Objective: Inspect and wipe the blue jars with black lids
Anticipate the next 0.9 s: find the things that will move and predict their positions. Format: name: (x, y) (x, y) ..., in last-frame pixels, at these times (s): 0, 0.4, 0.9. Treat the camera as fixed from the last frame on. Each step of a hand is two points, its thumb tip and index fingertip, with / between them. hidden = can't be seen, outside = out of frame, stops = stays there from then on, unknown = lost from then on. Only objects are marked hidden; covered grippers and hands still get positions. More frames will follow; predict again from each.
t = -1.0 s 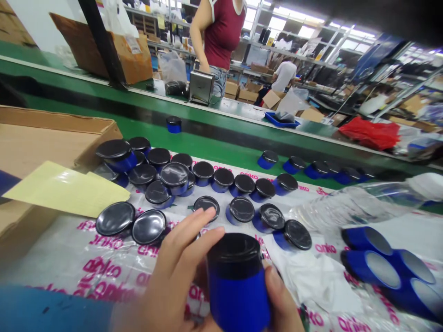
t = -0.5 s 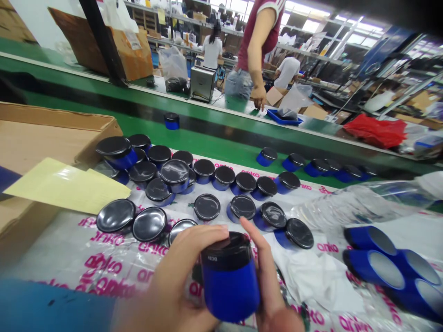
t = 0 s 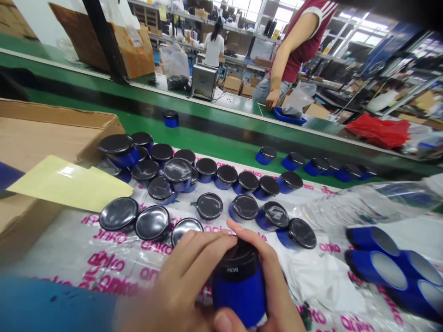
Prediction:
blue jar with black lid: (239, 284) (233, 288) (233, 310)
left hand: (218, 280)/(234, 247) (224, 283)/(241, 250) outside/(243, 261)
right hand: (221, 310)/(237, 236) (244, 267)/(231, 241) outside/(229, 277)

